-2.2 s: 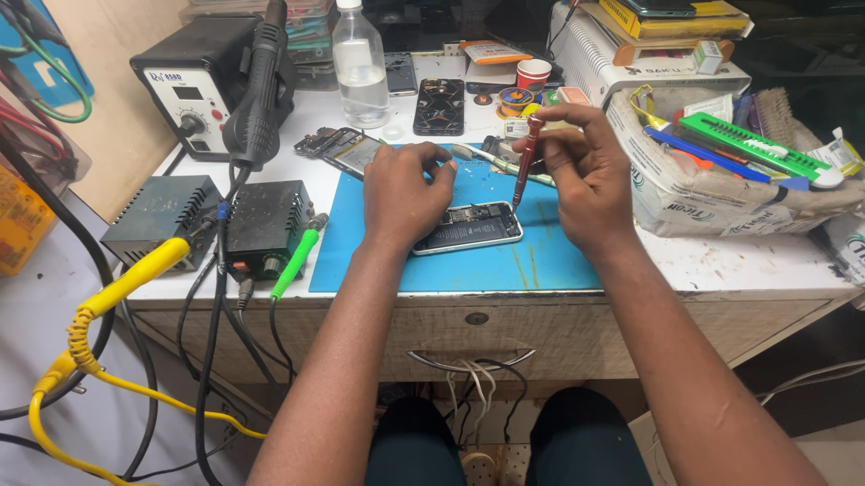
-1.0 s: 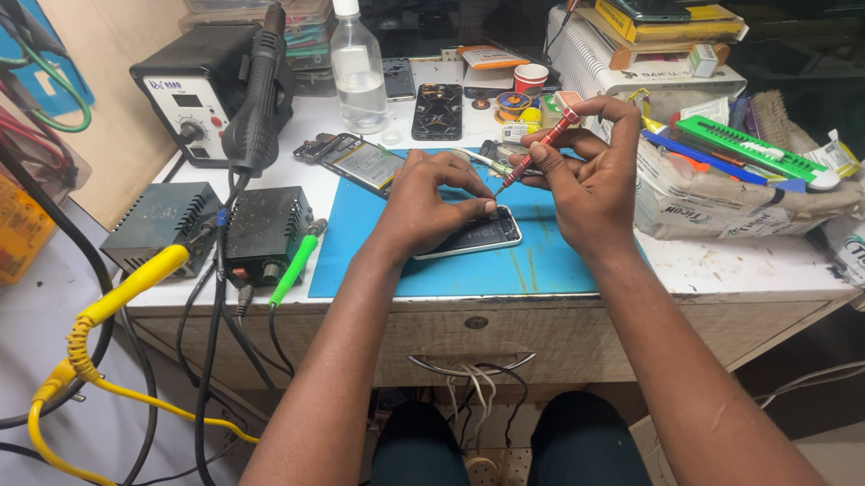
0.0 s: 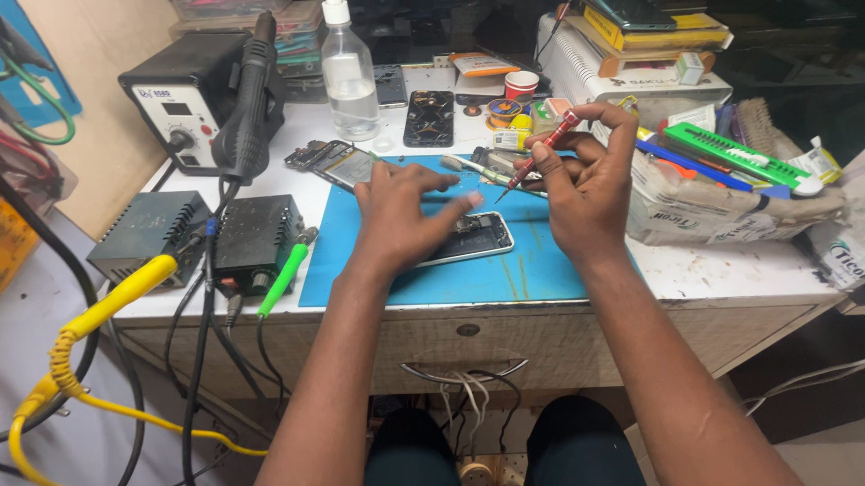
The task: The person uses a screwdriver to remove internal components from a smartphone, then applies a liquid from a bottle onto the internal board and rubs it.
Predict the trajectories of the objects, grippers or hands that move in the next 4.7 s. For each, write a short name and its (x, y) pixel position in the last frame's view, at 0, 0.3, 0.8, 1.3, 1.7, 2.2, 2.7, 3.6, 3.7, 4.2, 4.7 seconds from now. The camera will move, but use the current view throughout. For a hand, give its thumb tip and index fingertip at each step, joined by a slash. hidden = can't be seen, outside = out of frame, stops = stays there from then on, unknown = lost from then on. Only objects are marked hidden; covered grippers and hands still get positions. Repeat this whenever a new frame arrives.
red precision screwdriver: (538, 153) (538, 151) (542, 150) (540, 153) (525, 167) (520, 170) (504, 165) (514, 177) (513, 179) (522, 170) (531, 162)
left hand: (477, 208)/(453, 189) (491, 269)/(467, 219) (478, 253)/(462, 205) (472, 255)/(454, 211) (471, 258)/(465, 200) (469, 258)/(462, 204) (473, 257)/(459, 209) (477, 262)/(469, 212) (475, 263)/(467, 216) (479, 261)/(467, 216) (491, 251)/(482, 214)
right hand: (538, 144)/(577, 111) (538, 143)/(578, 108) (543, 141)/(587, 107) (541, 144)/(583, 109) (517, 169)/(547, 131) (511, 173)/(539, 135) (493, 181)/(515, 138) (532, 159)/(536, 141) (505, 165)/(527, 131) (519, 156)/(542, 122) (532, 147)/(564, 113)

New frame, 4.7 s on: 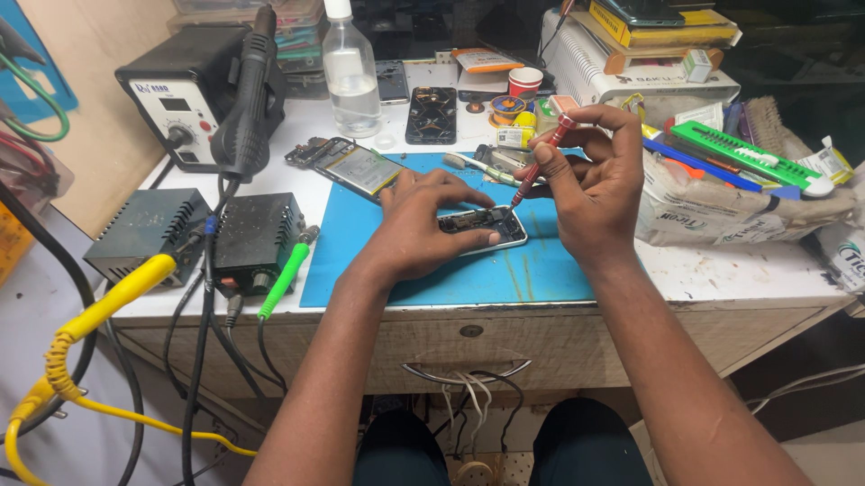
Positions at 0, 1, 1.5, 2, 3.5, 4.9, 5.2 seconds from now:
red precision screwdriver: (539, 161) (558, 154) (558, 154) (564, 153) (554, 150) (522, 158) (526, 155)
left hand: (497, 251)/(488, 213) (445, 202)/(445, 196) (449, 182)/(438, 186) (488, 262)/(469, 209) (490, 249)/(478, 190) (486, 259)/(478, 213) (499, 212)/(481, 191)
right hand: (541, 146)/(575, 111) (564, 135)/(601, 109) (567, 131)/(606, 107) (572, 130)/(612, 103) (558, 136)/(598, 117) (537, 129)/(540, 105) (544, 128)/(545, 105)

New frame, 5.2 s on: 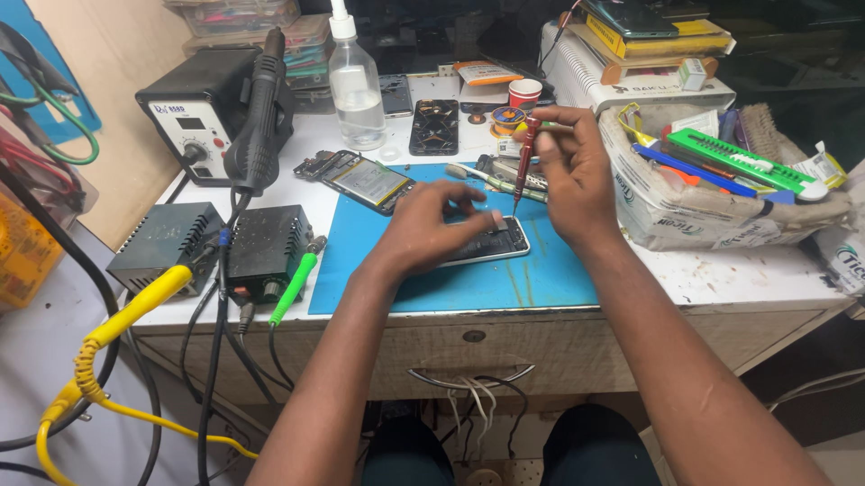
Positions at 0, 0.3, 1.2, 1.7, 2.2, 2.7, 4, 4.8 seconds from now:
red precision screwdriver: (523, 165) (520, 166) (534, 154) (539, 154) (543, 153) (562, 142) (535, 198) (534, 194)
left hand: (497, 220)/(480, 200) (471, 183)/(465, 185) (498, 218)/(491, 203) (450, 202)/(450, 199) (498, 257)/(483, 219) (490, 267)/(478, 211) (491, 265)/(475, 212) (494, 265)/(477, 219)
right hand: (539, 138)/(540, 116) (514, 156)/(534, 122) (537, 142)/(572, 111) (537, 141)/(570, 108) (544, 136)/(578, 106) (562, 122)/(601, 103) (530, 192)/(558, 168) (520, 192)/(552, 150)

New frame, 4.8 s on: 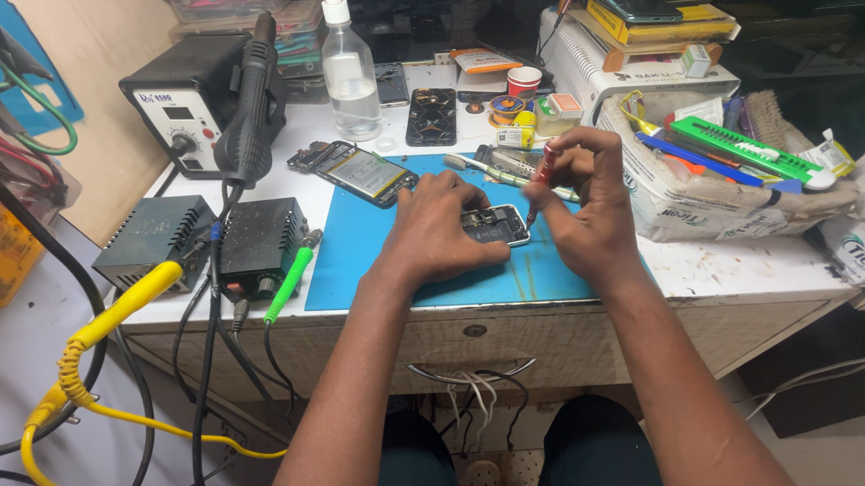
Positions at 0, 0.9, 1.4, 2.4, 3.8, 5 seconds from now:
opened white-edged smartphone: (485, 228) (485, 227) (484, 227) (482, 228) (483, 233) (460, 186)
red precision screwdriver: (539, 186) (534, 181) (536, 183) (540, 179) (582, 159) (606, 150)
left hand: (498, 258)/(479, 212) (499, 256)/(479, 211) (498, 258)/(479, 213) (496, 258)/(479, 214) (478, 188)/(461, 178) (519, 196)/(447, 146)
right hand: (525, 184)/(558, 141) (540, 176)/(551, 142) (540, 174)/(556, 144) (538, 179)/(556, 132) (583, 149)/(637, 118) (607, 141)/(661, 117)

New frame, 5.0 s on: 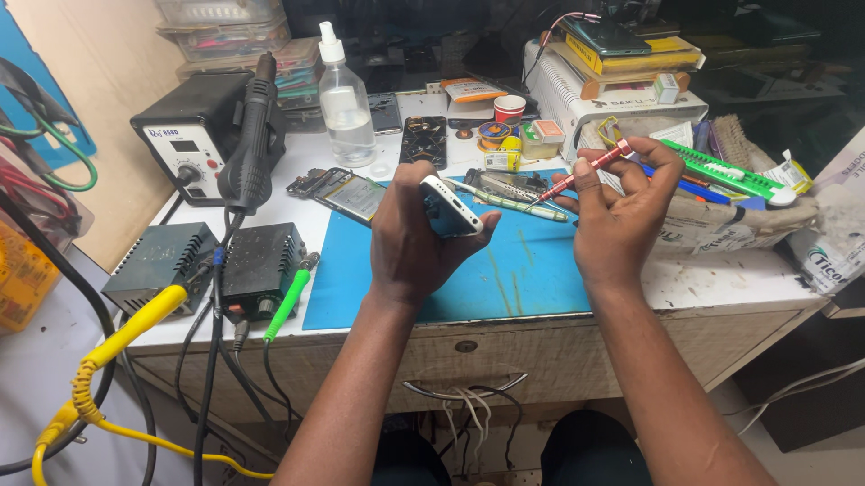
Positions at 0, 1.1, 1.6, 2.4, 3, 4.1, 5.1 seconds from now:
opened white-edged smartphone: (446, 209) (478, 231) (478, 229) (477, 228) (445, 202) stops
red precision screwdriver: (581, 173) (552, 183) (542, 188) (548, 186) (496, 197) (495, 218) (495, 218)
left hand: (501, 217)/(432, 173) (501, 259)/(471, 210) (502, 257)/(471, 207) (500, 251)/(472, 202) (470, 212)/(425, 190) (473, 218)/(429, 168) (475, 207)/(424, 164)
right hand: (582, 165)/(630, 142) (556, 173)/(574, 171) (538, 180)/(559, 177) (555, 171)/(572, 173) (505, 209)/(498, 188) (674, 145)/(676, 130) (544, 138)/(533, 136)

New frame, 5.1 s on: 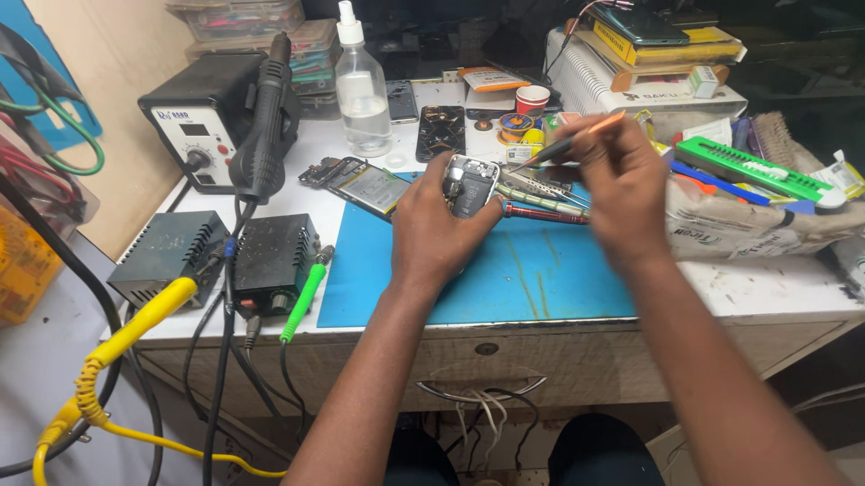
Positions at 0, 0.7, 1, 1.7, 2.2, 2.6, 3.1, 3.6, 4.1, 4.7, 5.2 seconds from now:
opened white-edged smartphone: (468, 189) (469, 192) (470, 190) (466, 193) (478, 191) stops
orange and black tweezers: (570, 142) (538, 172) (525, 183) (535, 186) (546, 180) (546, 179) (546, 180) (549, 180) (545, 180) (561, 170) (555, 173)
left hand: (500, 201)/(447, 154) (497, 206)/(447, 152) (492, 208)/(442, 152) (498, 204)/(450, 156) (503, 212)/(453, 146) (502, 211)/(456, 139) (502, 211)/(458, 142) (503, 214)/(460, 143) (504, 214)/(462, 142) (507, 215)/(465, 154) (511, 212)/(461, 157)
right hand: (581, 129)/(568, 127) (532, 172)/(537, 163) (520, 184)/(520, 175) (542, 183)/(531, 176) (555, 176)/(546, 170) (556, 176)/(546, 169) (560, 176)/(547, 171) (556, 174)/(547, 170) (554, 176)/(545, 171) (560, 164)/(558, 160) (565, 169)/(556, 163)

